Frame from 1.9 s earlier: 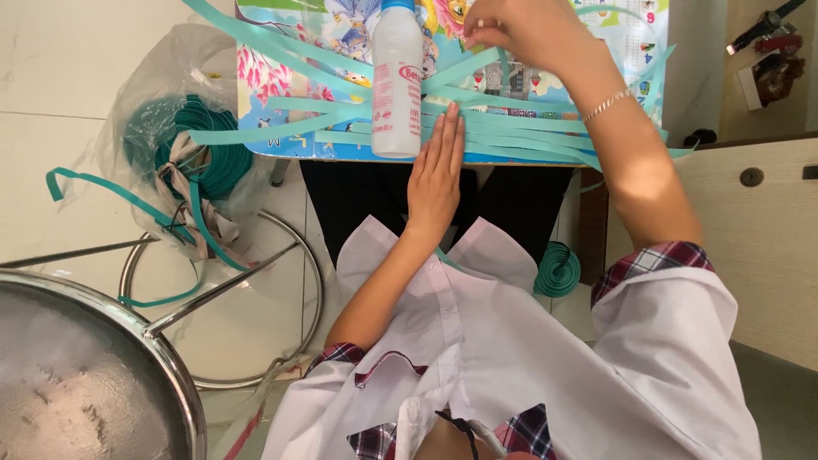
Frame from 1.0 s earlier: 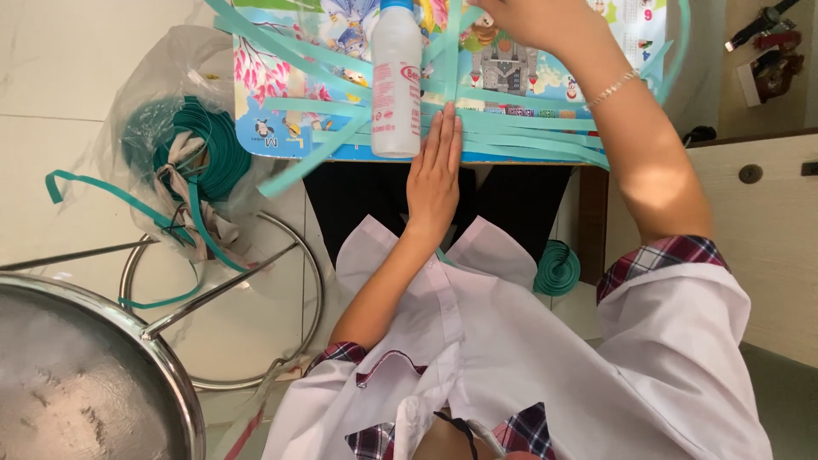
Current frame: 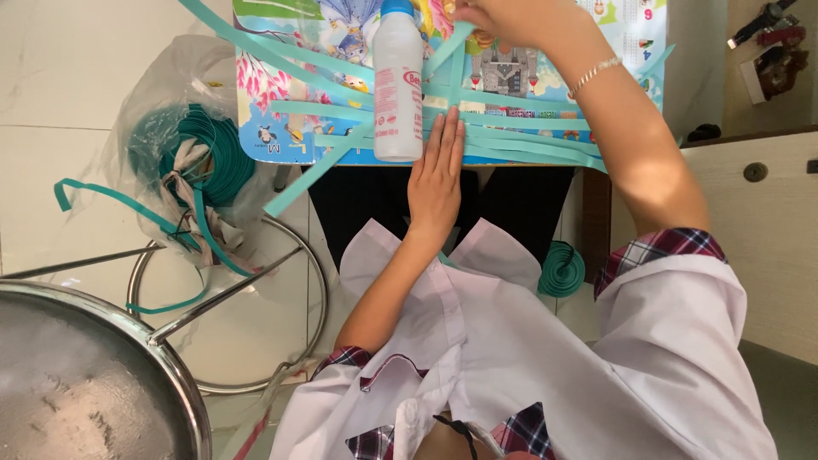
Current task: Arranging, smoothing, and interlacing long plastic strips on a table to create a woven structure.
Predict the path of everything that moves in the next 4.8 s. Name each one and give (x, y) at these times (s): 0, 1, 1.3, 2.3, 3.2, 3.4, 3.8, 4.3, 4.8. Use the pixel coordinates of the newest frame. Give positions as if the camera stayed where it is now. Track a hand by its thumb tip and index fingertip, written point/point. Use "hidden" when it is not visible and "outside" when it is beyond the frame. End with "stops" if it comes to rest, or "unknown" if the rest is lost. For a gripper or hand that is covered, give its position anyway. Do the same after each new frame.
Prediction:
light teal plastic weaving strip: (456, 74) (454, 70) (454, 70) (454, 70) (454, 70) (448, 168) (448, 177) (437, 178) (443, 173)
bunch of long light teal plastic strips: (476, 121) (469, 122) (469, 122) (464, 121) (454, 122) stops
left hand: (441, 160)/(462, 120) (438, 159)/(461, 120) (442, 159)/(460, 120) (442, 160)/(461, 120) (441, 177)/(459, 133) (438, 206)/(437, 194) (452, 230)/(453, 238) (398, 331)/(405, 340) (403, 281)/(395, 279)
right hand: (459, 17)/(473, 20) (462, 102)/(473, 92) (462, 103)/(464, 97) (470, 116)/(458, 90) (464, 137)/(453, 98) stops

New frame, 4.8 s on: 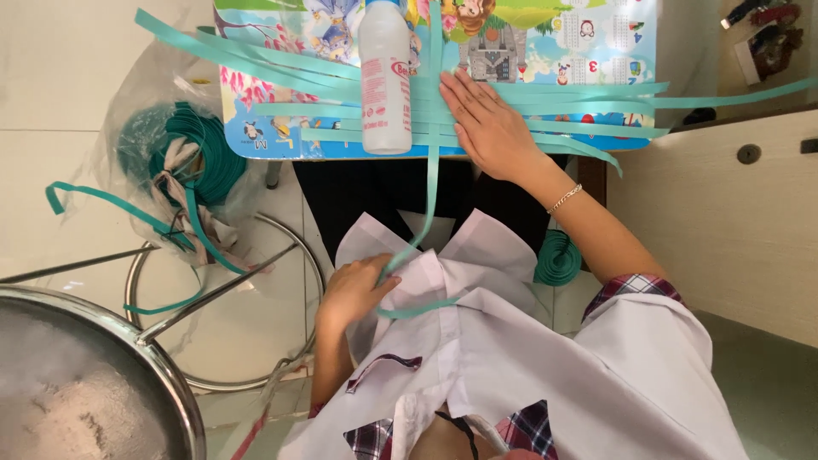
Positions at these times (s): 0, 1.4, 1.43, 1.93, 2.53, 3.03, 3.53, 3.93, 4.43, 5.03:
light teal plastic weaving strip: (433, 166) (386, 169) (386, 169) (404, 159) (408, 159) (408, 165) (439, 154) (428, 103) (434, 109) (427, 165)
left hand: (397, 277)/(390, 274) (485, 28)/(495, 2) (483, 23)/(487, 1) outside outside (407, 184)/(408, 188) (443, 169)/(441, 181) (458, 158)/(444, 126) (436, 160)/(448, 129) (420, 242)/(432, 251)
right hand: (454, 124)/(441, 86) (466, 125)/(451, 86) (466, 124)/(451, 86) (467, 126)/(444, 96) (465, 125)/(438, 103) (465, 127)/(447, 89) stops

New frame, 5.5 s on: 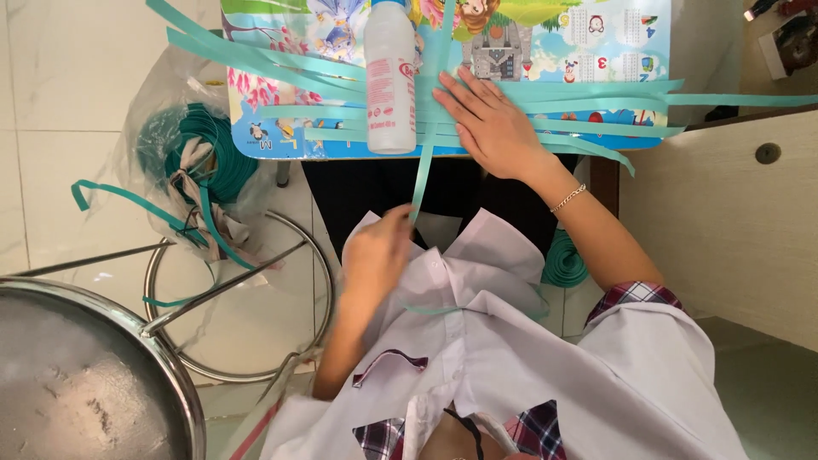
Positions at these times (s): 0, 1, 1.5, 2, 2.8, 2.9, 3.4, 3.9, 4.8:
light teal plastic weaving strip: (426, 160) (444, 46) stops
left hand: (406, 227)/(411, 206) (498, 125)/(446, 78) (512, 134)/(448, 70) (507, 118)/(444, 59) (505, 118)/(442, 60) (504, 117)/(441, 57) (507, 116)/(444, 56) (508, 106)/(444, 47) (541, 117)/(486, 56)
right hand: (459, 125)/(435, 91) (501, 19)/(481, 14) unknown

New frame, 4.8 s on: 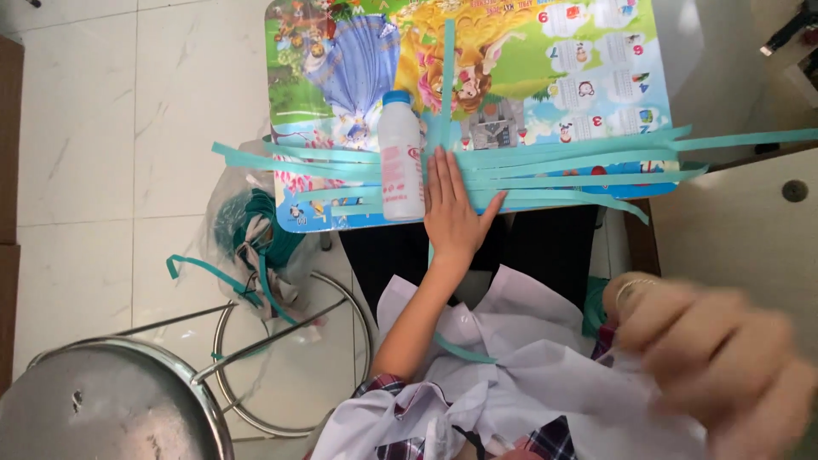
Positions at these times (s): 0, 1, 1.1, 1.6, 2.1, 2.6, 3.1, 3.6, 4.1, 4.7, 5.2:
dark teal plastic strip: (215, 271) (215, 271) (215, 271) (215, 271) (215, 271) (215, 271) (215, 271) (215, 271) (227, 286) (158, 230) (490, 247)
left hand: (508, 189)/(448, 151) (488, 211)/(432, 178) (490, 210)/(434, 175) (485, 209)/(436, 178) (480, 214)/(440, 181) (288, 288)/(301, 285) (281, 287)/(246, 299) (275, 303)/(252, 300) (259, 293)/(244, 301) (177, 282)/(186, 271) (435, 303)/(448, 301)
right hand: outside outside (615, 254)/(588, 248) (444, 186)/(427, 162) (441, 197)/(419, 169) (432, 201)/(412, 177) (428, 202)/(410, 178) (427, 201)/(410, 178) (427, 201)/(409, 177) (424, 203)/(405, 175) (473, 238)/(426, 231)

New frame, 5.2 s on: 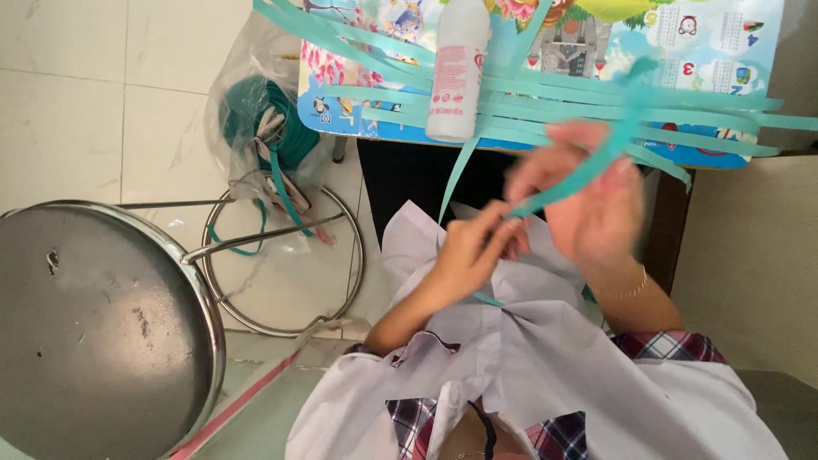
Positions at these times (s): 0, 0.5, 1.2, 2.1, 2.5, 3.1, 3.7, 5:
dark teal plastic strip: (582, 176) (800, 200) (778, 204) (574, 225) (572, 223) (633, 212) (653, 199) (560, 119)
dark teal plastic strip: (253, 250) (253, 250) (325, 299) (631, 213) (626, 220) (583, 185) hidden hidden
left hand: (511, 224)/(523, 225) (278, 254)/(301, 255) (298, 229)/(300, 227) (507, 196)/(522, 202) (514, 214)/(523, 219) (389, 214)/(411, 211) (509, 179)/(536, 151) unknown
right hand: (626, 156)/(554, 133) (749, 222)/(692, 198) (710, 217)/(687, 192) (542, 227)/(540, 226) (536, 232)/(530, 224) (586, 219)/(573, 222) (604, 188)/(607, 186) (543, 128)/(544, 81)

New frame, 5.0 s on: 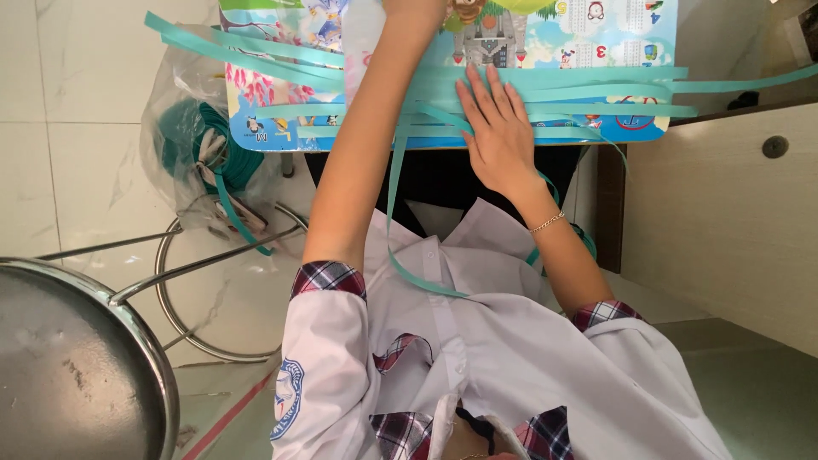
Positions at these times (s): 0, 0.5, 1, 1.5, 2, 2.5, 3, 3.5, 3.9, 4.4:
white plastic bottle with blue cap: hidden (368, 52) (385, 59) (374, 71) stops
light teal plastic weaving strip: (400, 143) (400, 143) (400, 143) (400, 143) (404, 151) (403, 157) (402, 165) stops
dark teal plastic strip: (458, 123) (455, 122) (453, 121) (458, 119) (457, 120) (456, 122) (458, 123) (458, 124) (461, 131) (449, 203)
right hand: (464, 126)/(456, 81) (462, 124)/(452, 81) (462, 125)/(450, 83) (463, 123)/(451, 81) (462, 123)/(450, 82) (462, 123)/(450, 82) (463, 127)/(451, 85) (464, 125)/(451, 84) (478, 130)/(456, 88) (454, 202)/(441, 208)

